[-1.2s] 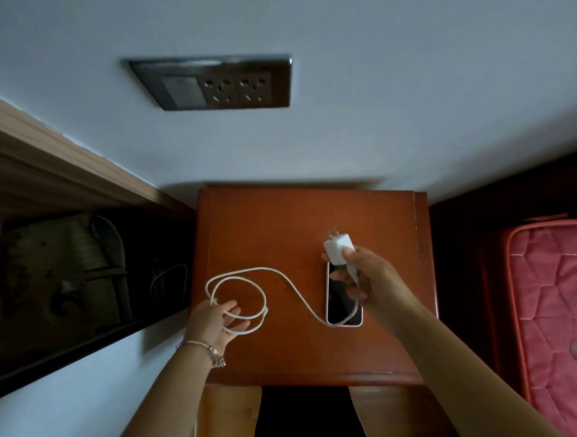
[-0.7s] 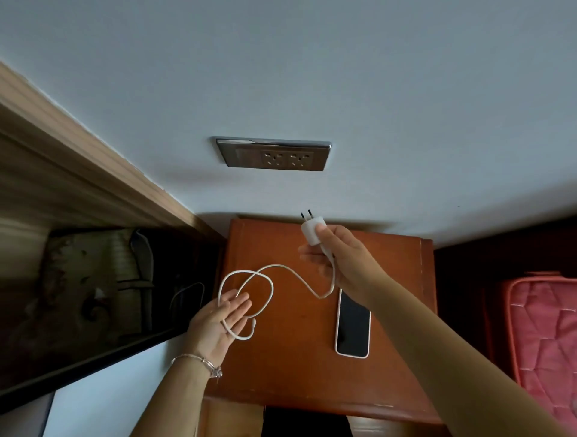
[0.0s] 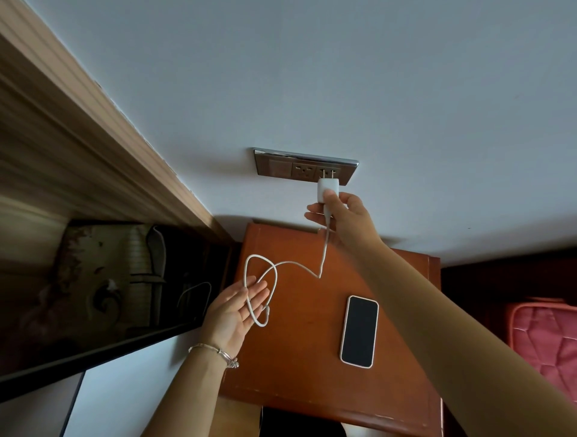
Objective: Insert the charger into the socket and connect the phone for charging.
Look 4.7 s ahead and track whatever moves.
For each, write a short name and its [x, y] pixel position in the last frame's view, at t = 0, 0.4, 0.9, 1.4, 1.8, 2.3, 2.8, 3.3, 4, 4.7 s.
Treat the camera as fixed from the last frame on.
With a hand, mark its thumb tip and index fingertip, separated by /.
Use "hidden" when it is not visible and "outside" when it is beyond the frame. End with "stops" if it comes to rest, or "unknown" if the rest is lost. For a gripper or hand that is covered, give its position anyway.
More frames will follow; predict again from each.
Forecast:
white charger plug: [328, 189] [327, 183] [328, 181] [328, 178] [327, 178] [324, 179] [324, 179] [324, 179] hidden hidden
white charging cable: [273, 266] [260, 284] [260, 278] [261, 275] [261, 280] [263, 283] [259, 293] [250, 304] [259, 300] [268, 294]
left hand: [247, 289]/[257, 277] [234, 281]/[244, 271] [238, 267]/[249, 255] [246, 261]/[254, 249] [241, 280]/[248, 270] [252, 293]/[256, 285] [287, 329]/[290, 322] [261, 335]/[265, 327] [286, 338]/[291, 332] [340, 331]/[341, 321]
right hand: [328, 190]/[327, 193] [321, 187]/[315, 197] [322, 181]/[318, 189] [322, 178]/[317, 191] [322, 175]/[313, 198] [342, 215]/[329, 232] [328, 331]/[317, 332] [379, 350]/[371, 349] [393, 340]/[385, 342] [390, 330]/[380, 331]

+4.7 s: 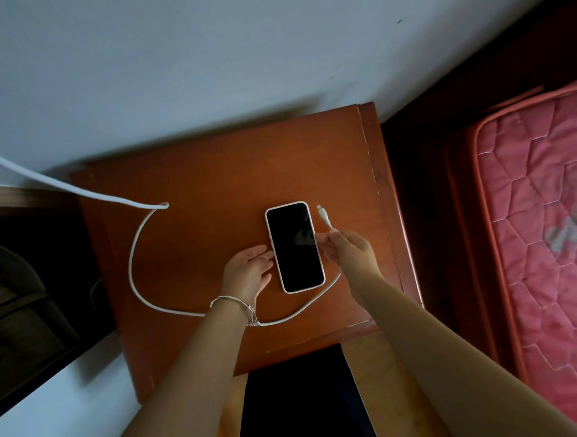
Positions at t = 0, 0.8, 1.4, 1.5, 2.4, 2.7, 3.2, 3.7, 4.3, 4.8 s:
white charging cable: [131, 270] [128, 286] [127, 291] stops
smartphone in white case: [295, 247] [241, 265] [214, 245] [216, 245] [229, 243] [232, 238] [245, 261] [265, 257] [264, 253] [266, 250]
left hand: [269, 262]/[269, 247] [223, 275]/[226, 262] [203, 262]/[201, 250] [203, 262]/[203, 251] [215, 259]/[214, 245] [220, 258]/[218, 237] [230, 275]/[233, 255] [240, 266]/[245, 243] [240, 261]/[237, 248] [240, 253]/[240, 246]
right hand: [331, 230]/[319, 238] [294, 245]/[277, 254] [296, 277]/[281, 291] [292, 281]/[278, 297] [286, 284]/[273, 304] [287, 283]/[277, 306] [294, 280]/[283, 286] [296, 251]/[289, 244] [295, 246]/[288, 239] [299, 241]/[296, 242]

